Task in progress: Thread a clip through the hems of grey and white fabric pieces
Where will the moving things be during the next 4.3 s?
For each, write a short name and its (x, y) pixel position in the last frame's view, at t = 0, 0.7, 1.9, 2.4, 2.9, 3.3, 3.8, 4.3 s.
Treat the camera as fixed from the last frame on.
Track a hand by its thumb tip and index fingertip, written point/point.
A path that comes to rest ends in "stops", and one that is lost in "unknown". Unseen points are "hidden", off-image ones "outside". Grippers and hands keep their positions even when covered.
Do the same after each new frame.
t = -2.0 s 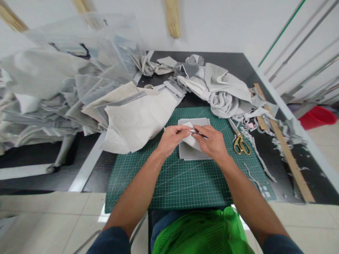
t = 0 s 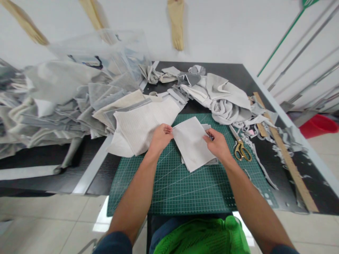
white fabric square: (193, 143) (176, 125) (139, 110) stops
grey fabric square: (207, 128) (207, 128) (198, 144) (199, 142) (196, 147) (203, 148) (199, 153) (201, 158)
small black thread snips: (210, 135) (197, 124) (209, 133) (209, 134) (208, 139) (211, 134) (210, 143) (208, 139)
left hand: (174, 136)/(173, 131) (164, 128)/(163, 115) (195, 135)/(193, 135) (190, 138)/(191, 134) (191, 135)/(189, 129) (197, 148)/(204, 140) (198, 148)/(200, 140) (198, 138)/(197, 140)
right hand: (204, 137)/(206, 139) (191, 124)/(193, 116) (203, 133)/(201, 138) (203, 136)/(203, 134) (197, 138)/(196, 142) (201, 135)/(201, 131) (200, 144)/(200, 146) (199, 139)/(199, 138)

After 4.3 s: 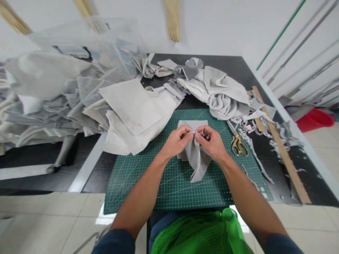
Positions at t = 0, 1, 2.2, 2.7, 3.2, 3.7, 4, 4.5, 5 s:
grey fabric square: (198, 155) (195, 154) (197, 154) (200, 149) (205, 143) (204, 146) (202, 143) (203, 146) (202, 147)
small black thread snips: (205, 135) (200, 134) (207, 132) (213, 130) (227, 126) (210, 133) (212, 132) (204, 136) (207, 136)
left hand: (195, 135)/(194, 137) (193, 133)/(194, 132) (192, 132)/(193, 132) (193, 138)/(192, 130) (184, 137)/(182, 139) (190, 142)/(192, 135) (188, 131)/(184, 122) (193, 136)/(189, 122) (195, 135)/(194, 136)
right hand: (196, 135)/(196, 134) (195, 135)/(193, 127) (200, 132)/(198, 128) (205, 130)/(204, 130) (221, 125)/(223, 123) (200, 133)/(199, 134) (205, 132)/(204, 133) (195, 136)/(194, 131) (197, 136)/(197, 135)

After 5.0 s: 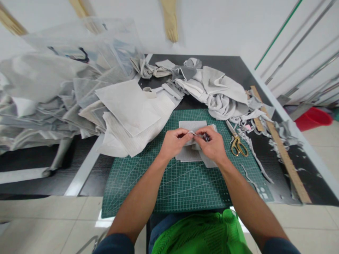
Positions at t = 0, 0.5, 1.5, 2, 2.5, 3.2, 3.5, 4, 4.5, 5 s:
grey fabric square: (201, 148) (202, 149) (189, 147) (194, 155) (164, 126) (124, 102) stops
grey fabric square: (189, 153) (189, 153) (189, 153) (189, 153) (189, 153) (189, 153) (193, 150) (197, 146) (184, 158) (183, 159)
small black thread snips: (206, 137) (204, 137) (209, 136) (212, 130) (182, 133) hidden hidden hidden (196, 140) (201, 136)
left hand: (194, 136)/(193, 137) (192, 137)/(191, 135) (162, 119)/(163, 121) (195, 138)/(191, 130) (147, 126)/(146, 105) (161, 127)/(165, 125) (171, 133)/(174, 133) (186, 142)/(191, 126) (182, 137)/(179, 141) (186, 133)/(184, 132)
right hand: (196, 137)/(196, 135) (194, 136)/(194, 136) (206, 138)/(207, 138) (200, 129)/(204, 135) (184, 128)/(180, 131) (182, 146)/(187, 141) (193, 144)/(191, 144) (192, 139)/(190, 140) (187, 144)/(190, 138) (192, 138)/(193, 137)

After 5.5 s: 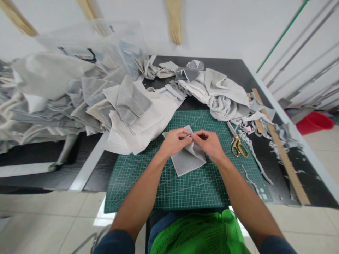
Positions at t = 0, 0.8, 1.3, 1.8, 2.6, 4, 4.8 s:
grey fabric square: (187, 154) (185, 152) (186, 152) (187, 152) (188, 153) (189, 153) (195, 149)
left hand: (193, 140)/(191, 138) (187, 132)/(187, 132) (190, 134)/(190, 132) (191, 136)/(191, 133) (190, 135)/(190, 133) (187, 133)/(188, 132) (171, 135)/(177, 135)
right hand: (192, 136)/(192, 138) (196, 137)/(193, 125) (192, 137)/(191, 129) (193, 136)/(190, 130) (194, 136)/(190, 132) (195, 142)/(194, 141) (202, 144)/(195, 141)

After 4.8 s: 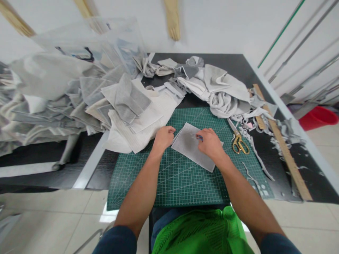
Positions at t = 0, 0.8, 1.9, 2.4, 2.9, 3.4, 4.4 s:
grey fabric square: (195, 147) (200, 148) (200, 150) (200, 148) (198, 148) (196, 149) (195, 154)
small black thread snips: (200, 138) (192, 139) (205, 129) (204, 130) (198, 133) (199, 130) (196, 133)
left hand: (171, 133)/(177, 133) (184, 130)/(186, 132) (190, 134)/(185, 142) (189, 133)/(189, 132) (189, 133)/(191, 127) (187, 132)/(188, 132) (188, 132)/(190, 130)
right hand: (202, 141)/(195, 139) (186, 140)/(187, 138) (197, 129)/(197, 131) (199, 128)/(196, 125) (192, 136)/(190, 129) (194, 133)/(195, 125) (193, 134)/(189, 127)

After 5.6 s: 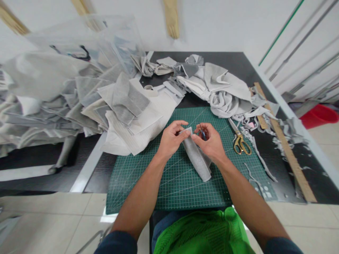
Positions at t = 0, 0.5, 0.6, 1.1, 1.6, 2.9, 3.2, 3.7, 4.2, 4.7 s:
grey fabric square: (198, 155) (198, 154) (199, 154) (197, 155) (197, 155) (194, 140) (174, 143) (138, 121) (129, 117) (112, 112)
small black thread snips: (203, 134) (204, 134) (204, 134) (197, 134) (195, 135) (215, 123) (191, 125) (158, 111) (159, 117) (141, 111)
stack of large white fabric pieces: (136, 138) (136, 138) (136, 138) (136, 138) (136, 138) (136, 138) (136, 138) (131, 135) (123, 133) (107, 130)
left hand: (192, 132)/(188, 125) (192, 136)/(189, 131) (191, 136)/(189, 131) (188, 133)/(189, 132) (190, 134)/(191, 133) (179, 128)/(176, 121) (157, 131)/(164, 128) (132, 119)/(125, 101) (155, 126)/(156, 116) (135, 117)/(136, 110)
right hand: (192, 136)/(196, 128) (193, 135)/(197, 130) (193, 135)/(197, 130) (194, 136)/(191, 127) (193, 137)/(188, 129) (206, 124)/(208, 122) (187, 131)/(187, 118) (156, 113)/(154, 106) (160, 122)/(158, 112) (140, 115)/(137, 107)

